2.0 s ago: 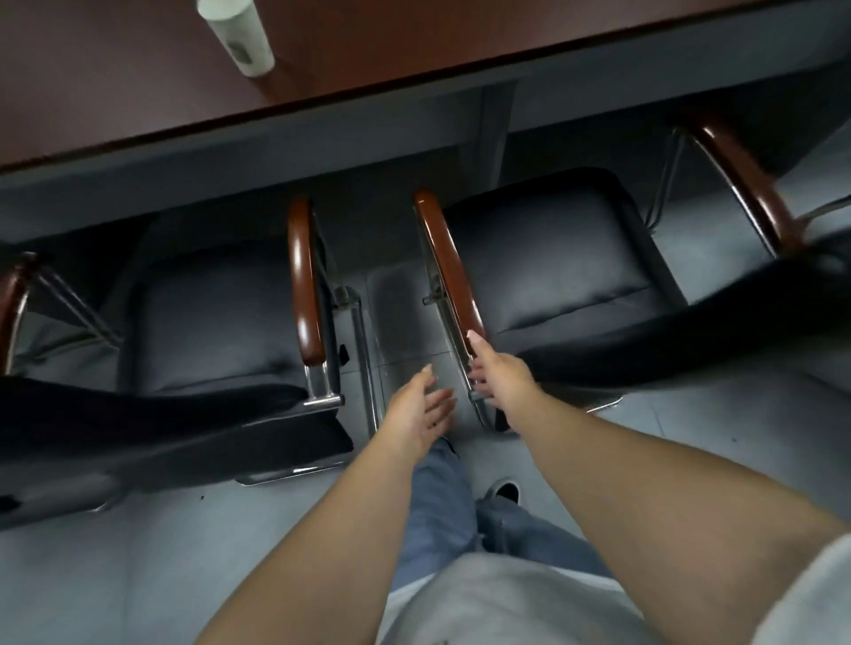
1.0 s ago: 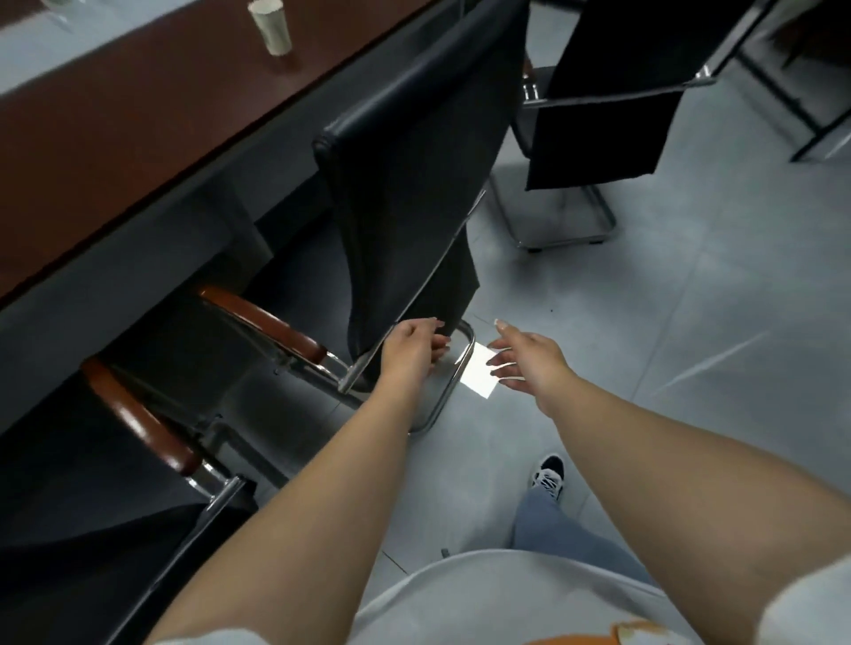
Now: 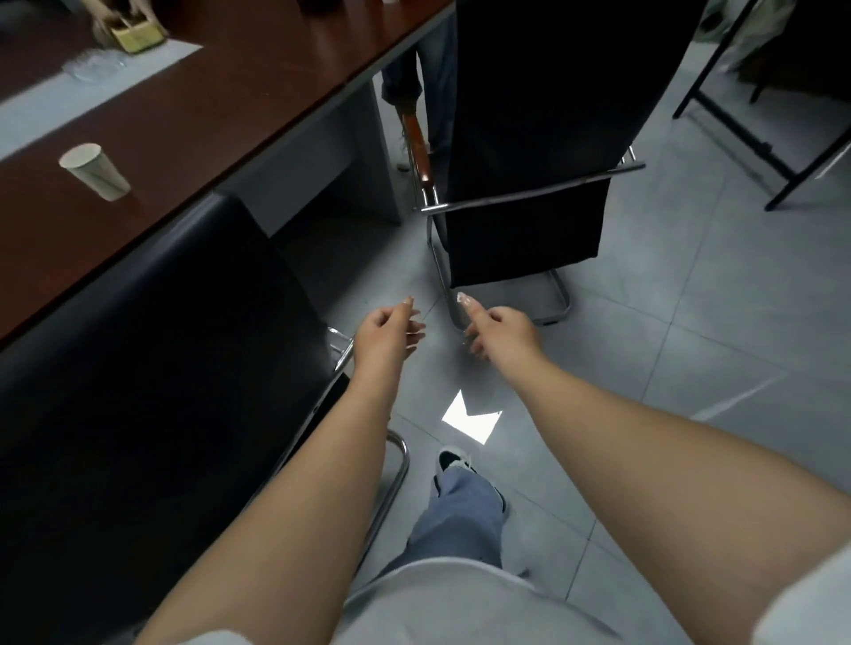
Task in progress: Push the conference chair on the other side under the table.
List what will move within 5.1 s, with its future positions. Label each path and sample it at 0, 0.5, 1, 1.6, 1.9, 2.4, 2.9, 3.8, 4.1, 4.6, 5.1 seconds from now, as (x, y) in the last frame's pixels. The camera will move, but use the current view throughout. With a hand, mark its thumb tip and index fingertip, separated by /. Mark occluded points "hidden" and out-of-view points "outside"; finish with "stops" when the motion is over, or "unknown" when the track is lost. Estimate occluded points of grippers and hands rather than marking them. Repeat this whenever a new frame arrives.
black conference chair with wooden armrests: (153, 426) (153, 426) (153, 426) (153, 426) (153, 426) (232, 395) (265, 385) (282, 330) stops
left hand: (408, 296)/(418, 310) (352, 178)/(366, 184) (284, 211)/(299, 211) (242, 286)/(260, 293) (250, 310)/(272, 322) (270, 313)/(302, 317) (298, 297)/(330, 308) (234, 210)/(246, 203) (223, 78)/(243, 68) (343, 278)/(345, 240) outside
right hand: (460, 290)/(467, 331) (387, 144)/(402, 176) (302, 184)/(325, 208) (257, 237)/(281, 255) (250, 287)/(272, 300) (250, 298)/(272, 315) (283, 288)/(305, 304) (234, 180)/(244, 192) (231, 46)/(249, 70) (282, 128)/(334, 173) outside

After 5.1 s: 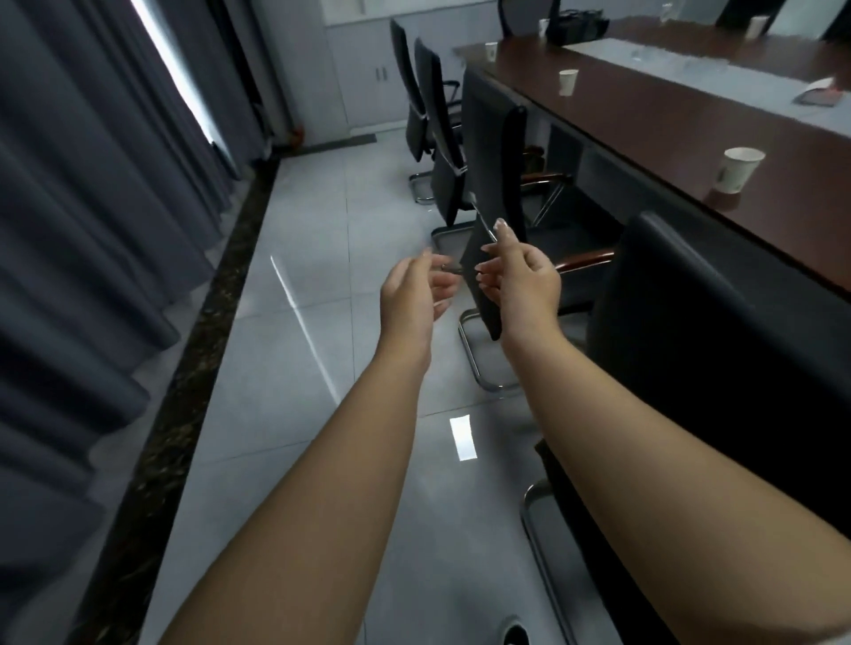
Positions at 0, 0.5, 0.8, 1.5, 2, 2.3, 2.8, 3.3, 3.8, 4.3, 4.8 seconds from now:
black conference chair with wooden armrests: (705, 399) (705, 399) (705, 399) (705, 399) (710, 447) (715, 459) (695, 466) (718, 468) (741, 432) (711, 460) (726, 454)
left hand: (424, 251)/(450, 261) (515, 163)/(531, 169) (644, 148)/(655, 161) (795, 253)/(772, 273) (770, 336)/(779, 311) (787, 340)/(783, 306) (757, 357)/(770, 318) (790, 341)/(770, 302) (828, 258)/(799, 237) (752, 301)/(732, 267) (792, 301)/(763, 268)
right hand: (497, 222)/(483, 249) (568, 144)/(553, 166) (680, 115)/(657, 138) outside outside outside (850, 457)/outside outside outside (807, 393)/outside outside

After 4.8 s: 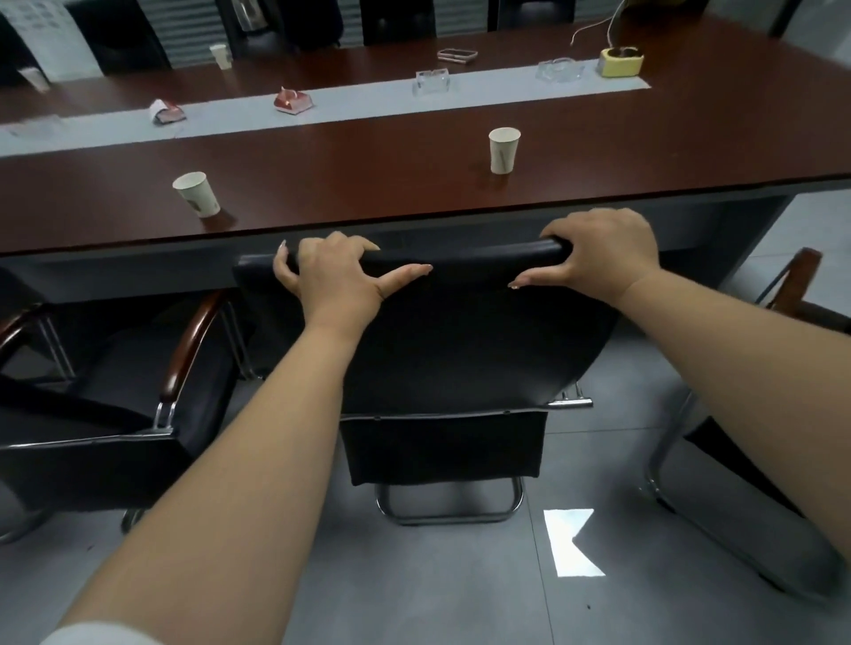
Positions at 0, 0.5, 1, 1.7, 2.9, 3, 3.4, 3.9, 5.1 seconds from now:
black conference chair with wooden armrests: (811, 319) (811, 319) (811, 319) (811, 319) (811, 319) (811, 319) (811, 319) (811, 319) outside
left hand: (420, 256)/(368, 249) (418, 259)/(398, 249) (581, 173)/(595, 227) outside (764, 210)/(780, 221) (757, 196)/(772, 207) (748, 187)/(760, 196) (791, 181)/(796, 187) (789, 280)/(763, 296)
right hand: (513, 277)/(536, 231) (514, 291)/(539, 243) (680, 187)/(686, 206) outside (816, 203)/(796, 223) (813, 195)/(792, 213) (783, 190)/(767, 204) (838, 215)/(826, 219) (779, 287)/(757, 312)

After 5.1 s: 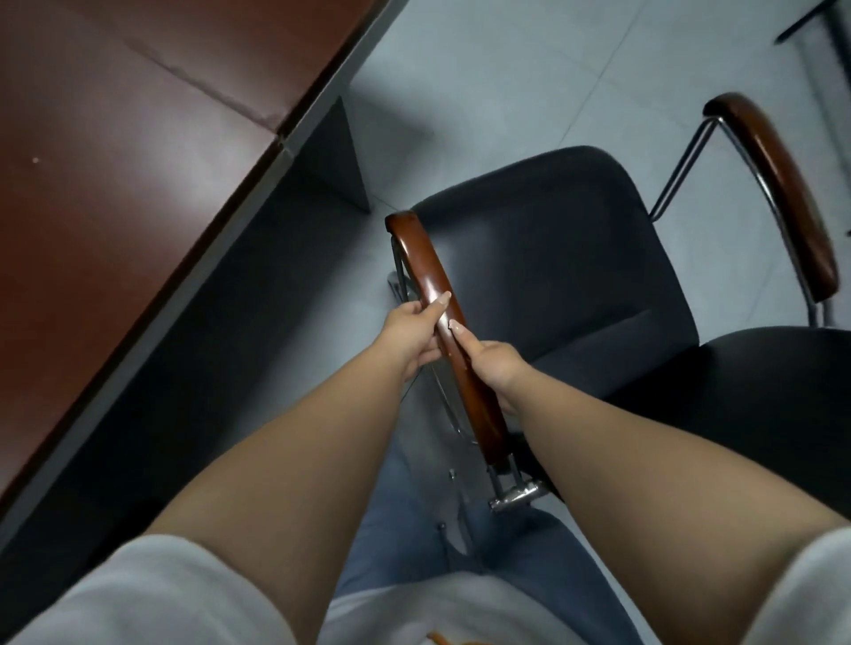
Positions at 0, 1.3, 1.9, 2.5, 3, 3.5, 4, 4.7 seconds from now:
black conference chair with wooden armrests: (598, 326) (599, 455) (707, 452) stops
left hand: (449, 294)/(433, 307) (409, 605)/(416, 604) outside unknown
right hand: (448, 320)/(448, 353) (465, 568)/(475, 541) outside unknown

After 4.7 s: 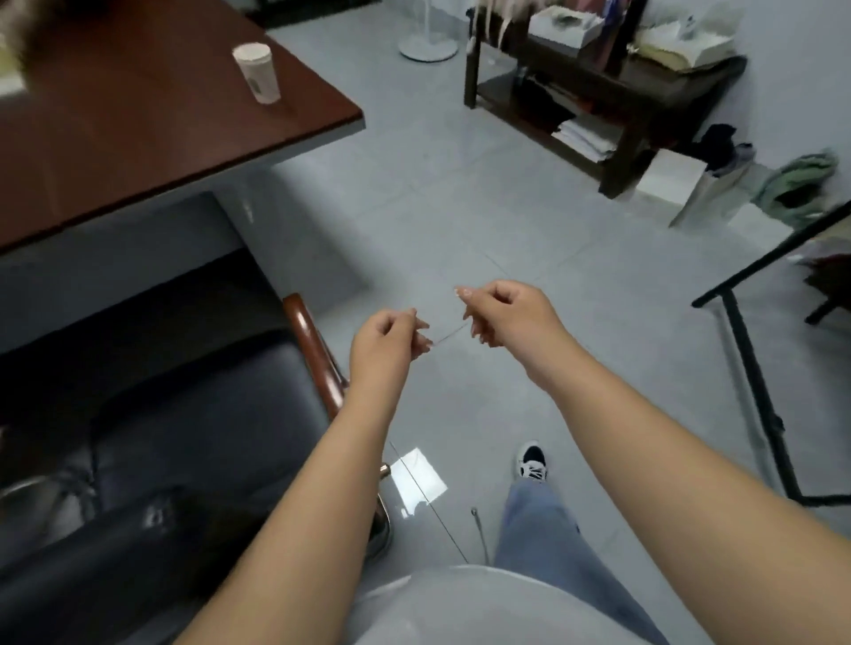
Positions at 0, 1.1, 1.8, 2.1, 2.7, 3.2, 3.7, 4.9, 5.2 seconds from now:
black conference chair with wooden armrests: (173, 492) (214, 488) (216, 487) (231, 452) (248, 448) (190, 434) stops
left hand: (408, 313)/(425, 324) (276, 344)/(292, 358) (271, 327)/(299, 342) (264, 279)/(295, 297) (300, 276)/(307, 275) (583, 236)/(575, 220) (648, 321)/(628, 301) unknown
right hand: (454, 284)/(467, 314) (288, 324)/(308, 338) (263, 327)/(280, 347) (257, 283)/(273, 298) (290, 256)/(305, 256) (545, 234)/(555, 219) (615, 310)/(611, 292) outside unknown

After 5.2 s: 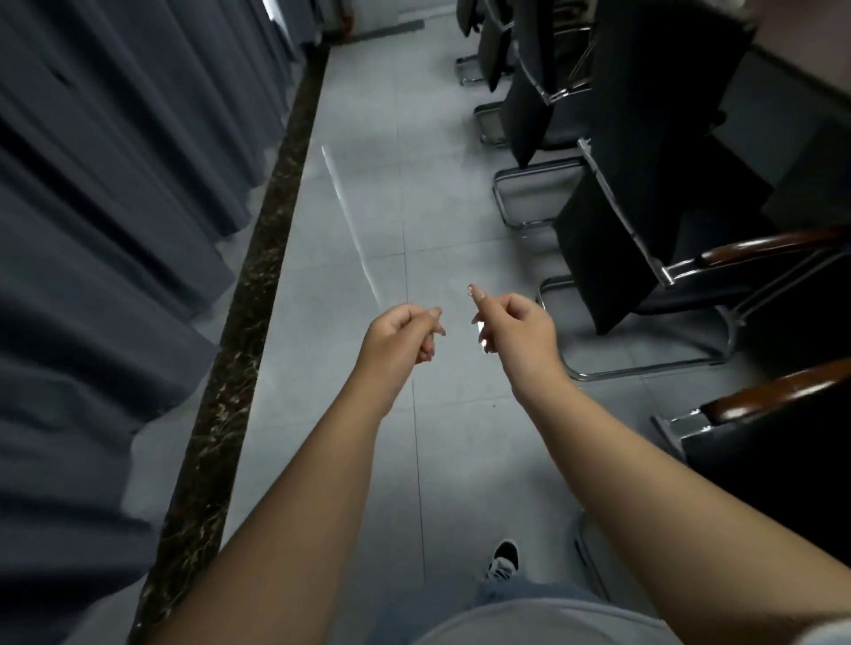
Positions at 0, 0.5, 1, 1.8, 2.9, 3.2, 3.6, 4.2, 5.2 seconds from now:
black conference chair with wooden armrests: (785, 465) (785, 465) (785, 465) outside outside outside outside outside outside
left hand: (434, 302)/(440, 326) (659, 167)/(648, 177) (821, 204)/(803, 204) outside/(846, 340) outside outside outside outside outside
right hand: (470, 283)/(479, 318) (680, 173)/(668, 198) outside/(820, 245) outside outside/(832, 340) outside outside outside unknown

